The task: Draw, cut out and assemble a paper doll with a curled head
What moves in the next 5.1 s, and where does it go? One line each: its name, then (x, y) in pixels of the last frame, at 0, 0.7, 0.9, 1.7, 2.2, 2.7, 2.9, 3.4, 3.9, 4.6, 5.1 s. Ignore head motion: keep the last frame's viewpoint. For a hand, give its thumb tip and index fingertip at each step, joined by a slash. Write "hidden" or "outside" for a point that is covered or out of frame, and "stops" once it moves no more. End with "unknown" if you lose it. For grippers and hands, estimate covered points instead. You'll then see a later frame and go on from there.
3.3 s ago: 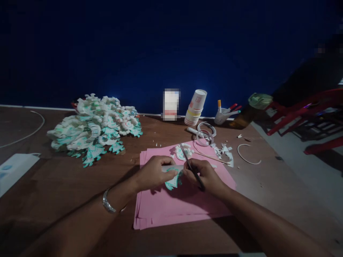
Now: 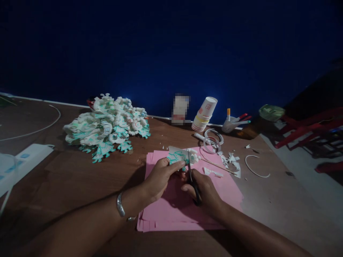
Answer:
black-handled scissors: (191, 175) (197, 169) (197, 168) (198, 167) (193, 173) (193, 173) (190, 176) (188, 178) stops
white paper cutout with green outlines: (177, 156) (185, 151) (185, 150) (187, 150) (181, 152) (179, 156) (176, 157) (175, 155) (180, 157) (184, 160) (183, 160)
left hand: (187, 161)/(186, 169) (171, 122)/(183, 111) (173, 110)/(184, 104) (166, 148)/(171, 151) (180, 160)/(180, 167) (184, 166)/(183, 173) (181, 163)/(180, 170) (176, 161)/(174, 167) (178, 164)/(175, 167) (177, 166)/(174, 169) (178, 165)/(175, 172)
right hand: (181, 185)/(185, 183) (189, 176)/(191, 177) (189, 175)/(191, 176) (188, 175)/(191, 175) (183, 183)/(188, 182) (184, 184)/(189, 183) (182, 188)/(187, 186) (181, 195)/(187, 192) (182, 198)/(188, 193) (181, 200)/(193, 195) (181, 196)/(189, 193)

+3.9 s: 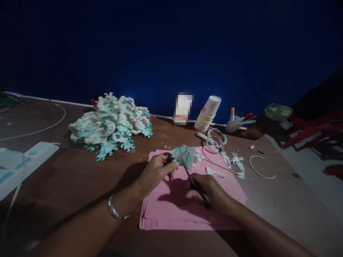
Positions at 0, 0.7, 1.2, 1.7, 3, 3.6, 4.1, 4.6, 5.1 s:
white paper cutout with green outlines: (183, 156) (187, 160) (186, 159) (185, 159) (183, 161) (181, 164) (182, 166) stops
left hand: (181, 163)/(178, 166) (180, 165)/(176, 168) (181, 165)/(178, 171) (182, 165)/(179, 171) (180, 162)/(178, 170) (185, 168)/(182, 175) stops
right hand: (185, 197)/(190, 193) (184, 199)/(196, 195) (183, 195)/(192, 192) (184, 195)/(192, 193) (186, 198)/(190, 193) (187, 190)/(193, 188) stops

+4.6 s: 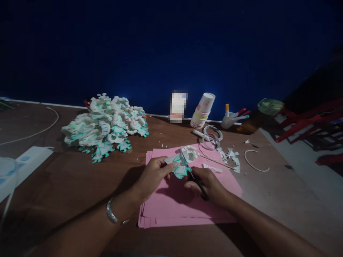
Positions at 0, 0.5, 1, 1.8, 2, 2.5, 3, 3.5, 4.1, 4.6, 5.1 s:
white paper cutout with green outlines: (180, 166) (179, 165) (181, 166) (170, 159) (171, 159) (172, 162) (171, 161) (171, 161) (172, 163) (172, 162) (175, 164)
left hand: (179, 163)/(176, 172) (179, 163)/(177, 172) (180, 164)/(178, 172) (171, 156)/(172, 157) (172, 156)/(174, 156) (173, 159)/(174, 163) (175, 163)/(173, 168) (174, 161)/(170, 170) (175, 163)/(171, 171) (175, 162)/(174, 168) (179, 166)/(176, 171)
right hand: (184, 185)/(189, 186) (184, 185)/(191, 186) (183, 185)/(189, 184) (182, 189)/(190, 188) stops

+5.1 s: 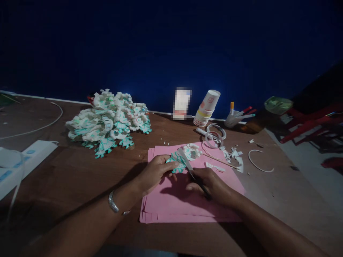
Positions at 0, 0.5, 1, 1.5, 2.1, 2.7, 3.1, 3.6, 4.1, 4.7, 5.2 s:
white paper cutout with green outlines: (177, 161) (177, 162) (177, 162) (178, 162) (180, 162) (182, 164) (187, 166) (188, 166) (186, 165) (189, 162) (178, 155)
left hand: (182, 163)/(179, 168) (180, 157)/(176, 168) (180, 158)/(179, 167) (180, 157)/(179, 167) (181, 158)/(179, 169) (177, 157)/(173, 164) (184, 166)/(182, 173) (181, 164)/(173, 178) (186, 168)/(186, 175) (183, 167)/(176, 181) (173, 154)/(174, 156)
right hand: (185, 189)/(194, 188) (183, 189)/(195, 187) (186, 188)/(188, 189) (185, 189)/(194, 189) (184, 187)/(197, 186) (185, 185)/(198, 185) (187, 185)/(193, 185) (185, 185)/(192, 188) (184, 184)/(194, 190) (183, 184)/(195, 190) (186, 179)/(193, 182)

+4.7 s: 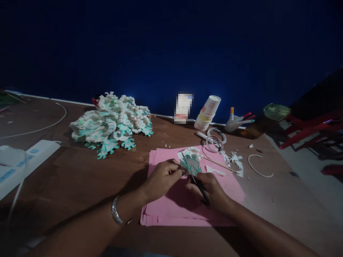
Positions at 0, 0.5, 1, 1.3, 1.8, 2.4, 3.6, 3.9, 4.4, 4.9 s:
black-handled scissors: (195, 181) (197, 174) (199, 180) (212, 197) (212, 194) (205, 194) (204, 192) stops
white paper cutout with green outlines: (191, 165) (180, 157) (175, 159) (176, 165) (180, 174) stops
left hand: (184, 169)/(178, 184) (175, 156)/(176, 158) (172, 154)/(169, 158) (176, 157)/(174, 162) (184, 166)/(179, 170) (185, 169)/(178, 170) (184, 170)/(178, 174) stops
right hand: (184, 187)/(196, 193) (187, 182)/(194, 185) (189, 190)/(196, 192) (207, 220)/(214, 213) (205, 211)/(217, 207) (199, 212)/(214, 208) (199, 210)/(214, 208) (199, 211)/(213, 209) (196, 208)/(209, 207) (198, 210)/(209, 209)

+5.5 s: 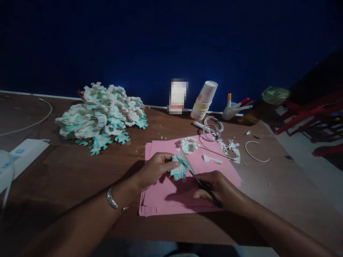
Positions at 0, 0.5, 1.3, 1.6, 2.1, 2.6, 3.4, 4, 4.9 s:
black-handled scissors: (198, 181) (198, 182) (198, 183) (198, 183) (198, 183) (211, 172) (199, 162) (197, 163) (199, 185)
left hand: (181, 163)/(177, 171) (182, 161)/(181, 167) (186, 166)/(184, 172) (186, 166)/(184, 173) (186, 165)/(184, 170) (183, 161)/(182, 167) (186, 167)/(187, 172) (189, 166)/(190, 171) (182, 159)/(177, 165)
right hand: (191, 197)/(206, 195) (194, 198)/(198, 197) (188, 197)/(203, 193) (189, 197)/(204, 194) (187, 196)/(201, 192) (197, 179)/(199, 178) (189, 168)/(188, 171) (185, 168)/(190, 174) (189, 195)/(195, 196)

